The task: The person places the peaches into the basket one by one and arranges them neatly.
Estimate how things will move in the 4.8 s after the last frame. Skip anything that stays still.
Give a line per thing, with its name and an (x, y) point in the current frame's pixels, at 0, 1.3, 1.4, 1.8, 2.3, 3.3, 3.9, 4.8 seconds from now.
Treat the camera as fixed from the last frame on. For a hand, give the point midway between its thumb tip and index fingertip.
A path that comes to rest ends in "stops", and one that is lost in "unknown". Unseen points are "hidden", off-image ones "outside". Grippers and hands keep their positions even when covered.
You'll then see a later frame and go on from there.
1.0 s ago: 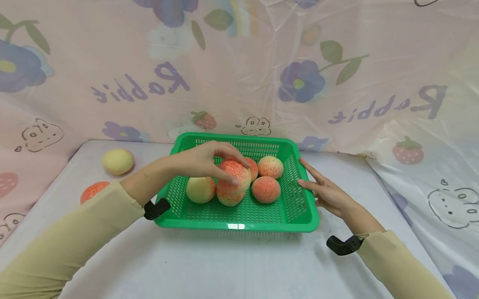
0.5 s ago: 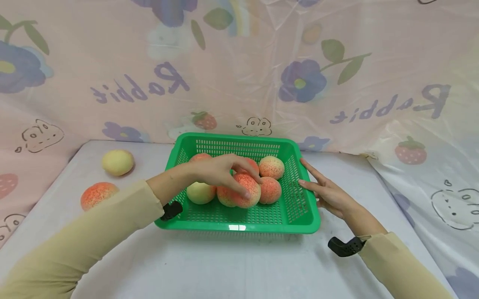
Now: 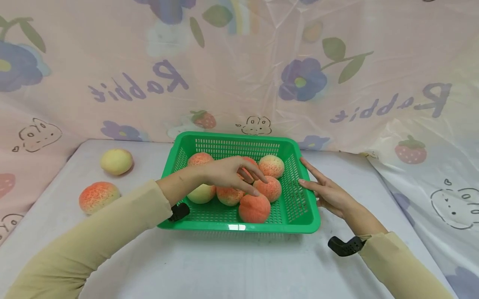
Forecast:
pale yellow peach with blush: (117, 162) (117, 162) (117, 162) (117, 162) (117, 162) (117, 162) (117, 160) (120, 143)
left hand: (263, 192) (202, 149) (195, 146) (170, 136) (140, 122) (115, 134) (118, 151) (123, 129)

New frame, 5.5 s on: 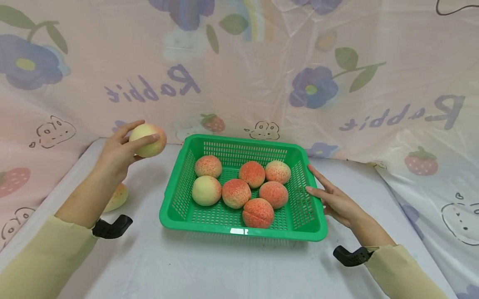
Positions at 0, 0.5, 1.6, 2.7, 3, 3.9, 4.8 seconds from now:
pale yellow peach with blush: (147, 140) (170, 148) (208, 190) (220, 211) stops
left hand: (152, 127) (176, 137) (220, 187) (177, 171) (154, 168) (118, 169) (117, 183)

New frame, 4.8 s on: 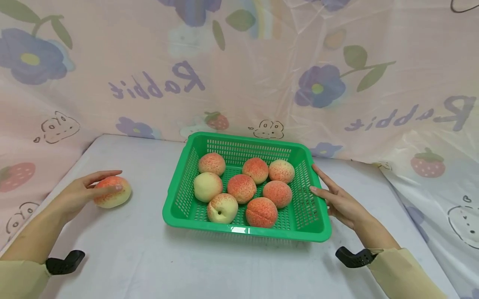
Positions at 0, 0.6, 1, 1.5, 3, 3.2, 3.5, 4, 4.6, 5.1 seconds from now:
red and yellow peach: (112, 192) (112, 192) (116, 184) (130, 170) (196, 143) (204, 140) (215, 141) (230, 146) (235, 162) (235, 162)
left hand: (120, 179) (120, 183) (122, 174) (136, 162) (207, 135) (214, 132) (227, 133) (243, 140) (246, 152) (243, 156)

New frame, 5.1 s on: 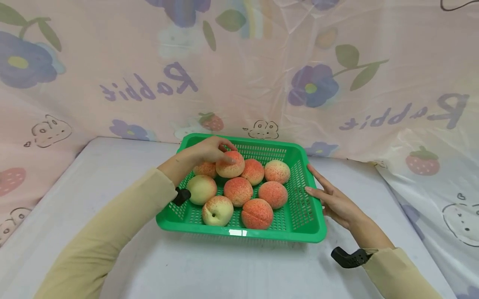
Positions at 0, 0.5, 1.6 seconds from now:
left hand: (238, 157) (238, 157) (221, 139)

